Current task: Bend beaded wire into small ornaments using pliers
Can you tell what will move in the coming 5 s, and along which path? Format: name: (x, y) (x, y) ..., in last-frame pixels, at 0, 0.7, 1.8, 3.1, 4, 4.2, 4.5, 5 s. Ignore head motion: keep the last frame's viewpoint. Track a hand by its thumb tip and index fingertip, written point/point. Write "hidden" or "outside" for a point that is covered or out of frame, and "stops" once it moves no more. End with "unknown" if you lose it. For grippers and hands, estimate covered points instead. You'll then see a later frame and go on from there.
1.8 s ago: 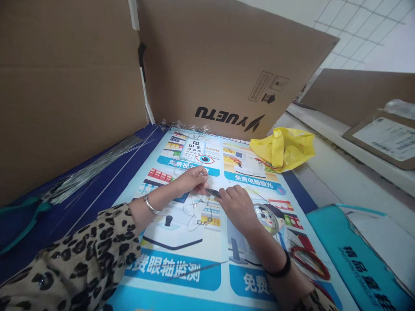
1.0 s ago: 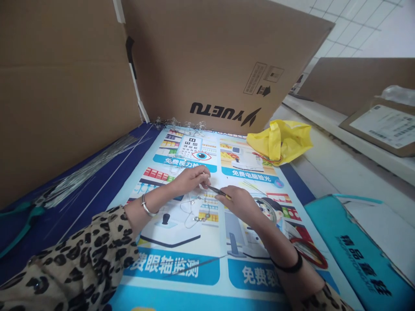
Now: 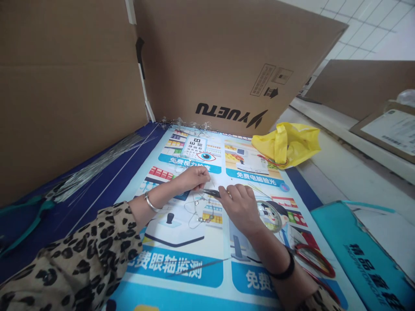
needle-nose pliers: (219, 194) (218, 195) (219, 200) (229, 199) (227, 201) (228, 199) (236, 197) (238, 197)
beaded silver wire ornament: (199, 204) (199, 205) (200, 208) (202, 207) (206, 209) (206, 209) (206, 207) (201, 204)
left hand: (211, 179)/(207, 181) (211, 180)/(208, 183) (213, 184)/(213, 188) (205, 190)/(204, 190) (202, 200)/(202, 199) (202, 199)/(202, 197) (203, 197)/(201, 197) (206, 194)/(205, 195)
right hand: (221, 197)/(219, 189) (220, 199)/(218, 189) (217, 202)/(221, 203) (226, 202)/(230, 200) (227, 204)/(230, 202) (228, 203)/(230, 200) (232, 198)/(235, 199) (236, 199)/(241, 200)

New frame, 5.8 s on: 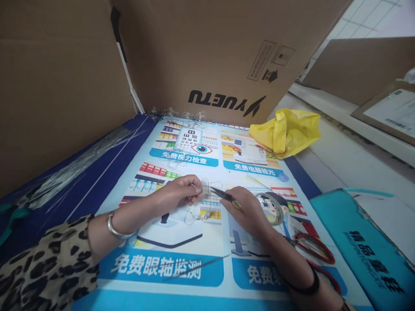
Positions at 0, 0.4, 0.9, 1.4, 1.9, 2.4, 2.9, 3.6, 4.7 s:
needle-nose pliers: (228, 197) (219, 194) (222, 194) (221, 194) (225, 199) (220, 197) (221, 196) (220, 197) (218, 200)
beaded silver wire ornament: (198, 204) (202, 212) (202, 213) (203, 216) (197, 209) (202, 217) (202, 218) (200, 220) (196, 206)
left hand: (204, 190)/(200, 191) (209, 199)/(205, 199) (209, 198)/(204, 198) (211, 201)/(206, 207) (204, 195)/(205, 199) (207, 207)/(206, 213) (212, 205)/(204, 206) (212, 205)/(204, 202) (204, 192)/(197, 190)
right hand: (224, 200)/(224, 196) (213, 199)/(211, 198) (214, 199)/(212, 200) (214, 200)/(213, 201) (223, 200)/(220, 198) (214, 202)/(212, 197) (213, 202)/(215, 205) (212, 203)/(215, 205) (225, 202)/(223, 203)

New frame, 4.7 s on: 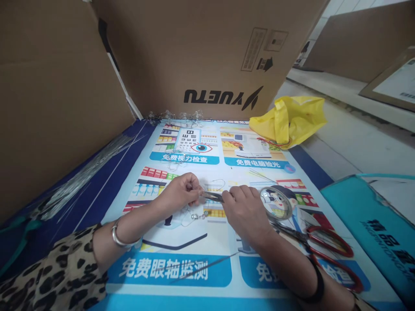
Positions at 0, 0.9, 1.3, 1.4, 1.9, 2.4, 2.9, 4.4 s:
needle-nose pliers: (220, 198) (220, 198) (219, 196) (220, 196) (219, 195) (221, 195) (221, 196) (239, 186)
right hand: (228, 199)/(227, 201) (226, 200)/(226, 202) (228, 198)/(225, 196) (228, 197)/(224, 195) (227, 197)/(223, 190) (228, 197)/(224, 190) (230, 197)/(225, 196) (234, 190)/(243, 193)

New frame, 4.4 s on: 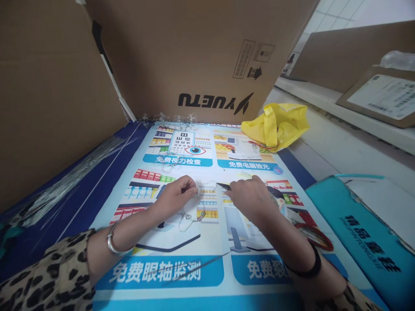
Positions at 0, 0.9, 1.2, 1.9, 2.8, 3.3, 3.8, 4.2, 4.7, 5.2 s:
needle-nose pliers: (231, 187) (229, 188) (227, 189) (220, 188) (215, 192) (220, 191) (217, 193) (222, 191) (216, 196) (216, 195)
beaded silver wire ornament: (195, 206) (195, 206) (194, 206) (194, 208) (189, 213) (187, 212) (187, 214) (189, 206) (190, 211) (190, 211)
left hand: (197, 189)/(194, 193) (198, 192)/(198, 192) (198, 193)/(198, 193) (202, 190)/(200, 197) (198, 188)/(195, 200) (190, 194)/(191, 194) (190, 208)/(191, 214) (188, 186)/(190, 193) (191, 192)/(192, 196) (193, 195)/(193, 196)
right hand: (227, 191)/(235, 194) (225, 192)/(234, 197) (225, 192)/(232, 196) (220, 191)/(227, 194) (209, 194)/(215, 195) (214, 195)/(220, 192) (212, 197)/(218, 196) (215, 194)/(219, 191) (212, 200)/(217, 195) (212, 199)/(217, 196)

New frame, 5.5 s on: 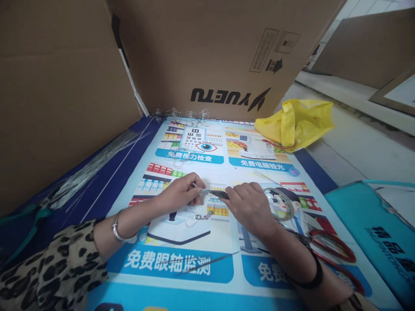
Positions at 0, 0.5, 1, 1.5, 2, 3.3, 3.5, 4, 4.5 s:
needle-nose pliers: (226, 195) (226, 193) (230, 191) (223, 195) (219, 198) (219, 201) (219, 201) (216, 209) (215, 210)
beaded silver wire ornament: (199, 206) (199, 207) (197, 205) (196, 205) (196, 207) (194, 210) (193, 211) (189, 219) (189, 220)
left hand: (203, 189)/(202, 190) (204, 191)/(201, 191) (205, 189)/(197, 187) (204, 189)/(197, 187) (203, 191)/(198, 189) (204, 195)/(199, 192) (205, 196)/(200, 193) (197, 210)/(200, 204) (198, 210)/(199, 205)
right hand: (222, 199)/(230, 198) (223, 197)/(228, 196) (225, 195)/(225, 189) (219, 200)/(223, 195) (217, 202)/(222, 197) (216, 204)/(225, 205) (216, 205)/(224, 204) (216, 212)/(221, 209) (217, 210)/(221, 211)

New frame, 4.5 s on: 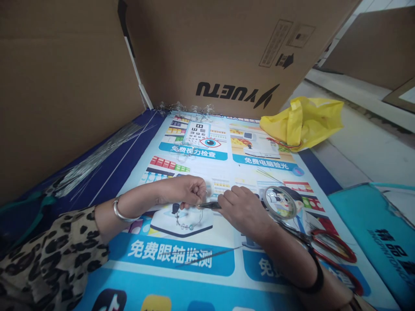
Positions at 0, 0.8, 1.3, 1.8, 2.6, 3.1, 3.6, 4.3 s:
needle-nose pliers: (217, 205) (219, 202) (222, 198) (222, 197) (223, 196) stops
beaded silver wire ornament: (193, 213) (196, 209) (198, 206) stops
left hand: (201, 204)/(203, 199) (203, 199)/(203, 194) (209, 195)/(205, 190) (208, 190)/(204, 188) (208, 190)/(204, 188) (208, 189)/(204, 187) (208, 189)/(205, 188) (211, 181)/(206, 188)
right hand: (220, 205)/(224, 206) (221, 205)/(226, 204) (217, 203)/(224, 201) (220, 201)/(228, 201) (219, 199)/(226, 200) (222, 197)/(228, 198) stops

